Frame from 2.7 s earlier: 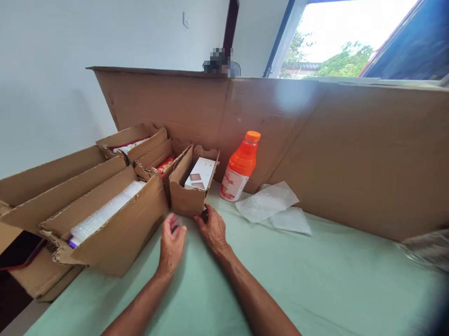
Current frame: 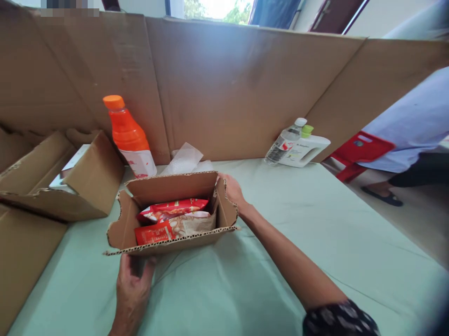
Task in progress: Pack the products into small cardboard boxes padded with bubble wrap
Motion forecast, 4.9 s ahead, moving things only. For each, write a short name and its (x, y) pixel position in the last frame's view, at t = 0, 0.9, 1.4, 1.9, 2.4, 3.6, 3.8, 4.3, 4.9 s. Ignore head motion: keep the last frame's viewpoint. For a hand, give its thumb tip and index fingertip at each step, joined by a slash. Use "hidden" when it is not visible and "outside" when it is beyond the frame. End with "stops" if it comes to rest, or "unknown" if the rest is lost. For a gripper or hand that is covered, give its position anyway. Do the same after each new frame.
small cardboard box of red snack packets: (174, 215) (176, 217) (176, 217) (182, 225) (187, 200) stops
square bubble wrap sheet: (204, 167) (235, 306) outside outside (233, 320) (227, 322) (226, 326) outside (189, 320)
left hand: (152, 255)/(142, 247) (158, 326)/(149, 291) (172, 318)/(178, 291) (140, 265)/(132, 251) outside (157, 240)/(144, 220) (190, 296)/(193, 281) (178, 297)/(201, 300) (154, 322)/(158, 309)
right hand: (217, 188)/(210, 181) (265, 284)/(259, 271) (250, 271)/(242, 256) (223, 256)/(219, 241) (229, 293)/(220, 269) (227, 233)/(221, 221) (236, 268)/(227, 262) (265, 299)/(253, 293) (262, 279)/(225, 263)

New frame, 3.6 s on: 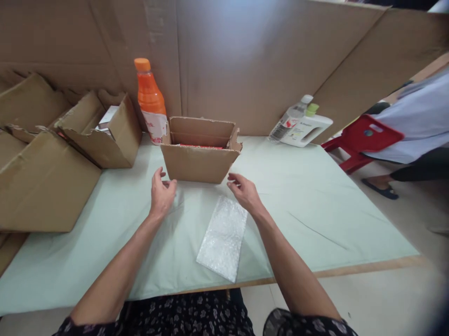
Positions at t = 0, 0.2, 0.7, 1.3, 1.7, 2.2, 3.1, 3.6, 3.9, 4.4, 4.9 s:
square bubble wrap sheet: (222, 238) (221, 240) (222, 241) (198, 226) (202, 229) (200, 227) (194, 229) (194, 227) (193, 225) (193, 238) (195, 234)
left hand: (175, 181)/(165, 168) (198, 218)/(201, 211) (192, 208)/(206, 221) (175, 222)/(176, 221) (156, 248)/(152, 235) (179, 227)/(186, 219) (169, 229)/(169, 220) (173, 241)/(179, 233) (164, 244)/(176, 235) (163, 226)/(165, 212) (163, 229)/(160, 221)
right hand: (229, 183)/(225, 176) (233, 209)/(226, 205) (251, 205)/(244, 208) (252, 205)/(225, 201) (221, 208)/(227, 188) (238, 226)/(230, 217) (222, 228)/(222, 214) (207, 252)/(201, 234) (223, 238)/(211, 232) (221, 220)/(216, 212) (230, 225)/(231, 218)

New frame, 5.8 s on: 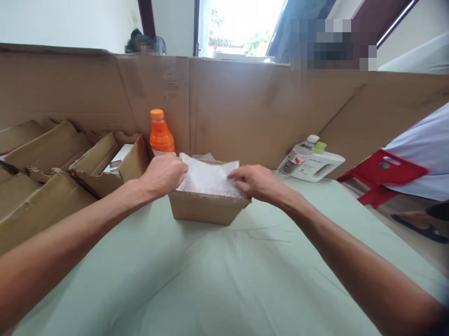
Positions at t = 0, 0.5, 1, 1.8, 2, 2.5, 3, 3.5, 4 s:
small cardboard box of red snack packets: (208, 198) (208, 198) (208, 198) (207, 214) (127, 229) (75, 232) (57, 227) stops
square bubble wrap sheet: (208, 178) (208, 186) (207, 186) (51, 231) stops
left hand: (180, 172)/(179, 178) (182, 182)/(184, 188) (188, 174)/(195, 177) (175, 252)/(171, 232) (108, 288)/(94, 270) (111, 311)/(86, 293) (110, 287)/(95, 271) (108, 296)/(103, 276) (104, 302)/(108, 282)
right hand: (236, 178)/(229, 181) (235, 179)/(230, 186) (234, 182)/(229, 186) (235, 230)/(236, 227) (166, 226)/(166, 214) (128, 215)/(134, 195) (130, 265)/(124, 252) (125, 332)/(121, 301) outside

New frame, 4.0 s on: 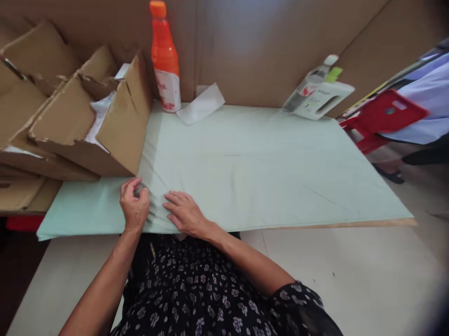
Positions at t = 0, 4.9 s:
right hand: (167, 218)/(161, 208) outside

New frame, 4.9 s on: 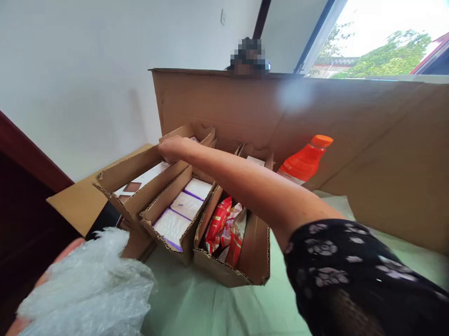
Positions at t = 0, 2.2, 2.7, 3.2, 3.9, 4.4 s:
bunch of bubble wrap pieces: hidden (103, 269) (178, 326) outside (350, 225) (315, 212)
small folded bubble wrap piece: hidden (180, 147) (187, 139) (389, 315) hidden hidden
long bubble wrap sheet: hidden hidden hidden hidden (409, 301) (347, 254)
right hand: (171, 161)/(167, 157) (191, 155)/(195, 155) (195, 138)/(195, 137) (415, 326)/outside outside/(432, 293) (352, 247)/(350, 247)

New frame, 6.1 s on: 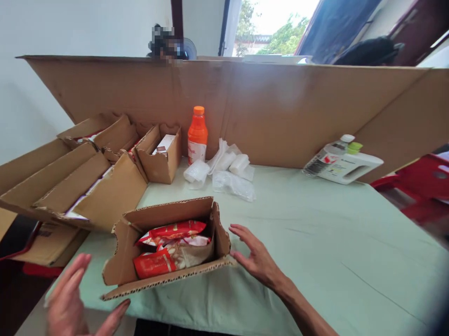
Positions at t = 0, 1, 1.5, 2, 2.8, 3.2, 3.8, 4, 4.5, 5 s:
small cardboard box of red snack packets: (170, 247) (227, 217) (228, 204) (229, 188) (234, 189) stops
long bubble wrap sheet: (234, 185) (276, 210) (299, 223) (304, 220) (261, 266) (221, 275) (219, 265) (220, 258) (222, 255) (218, 267)
left hand: (122, 291)/(88, 261) (199, 240)/(192, 241) unknown

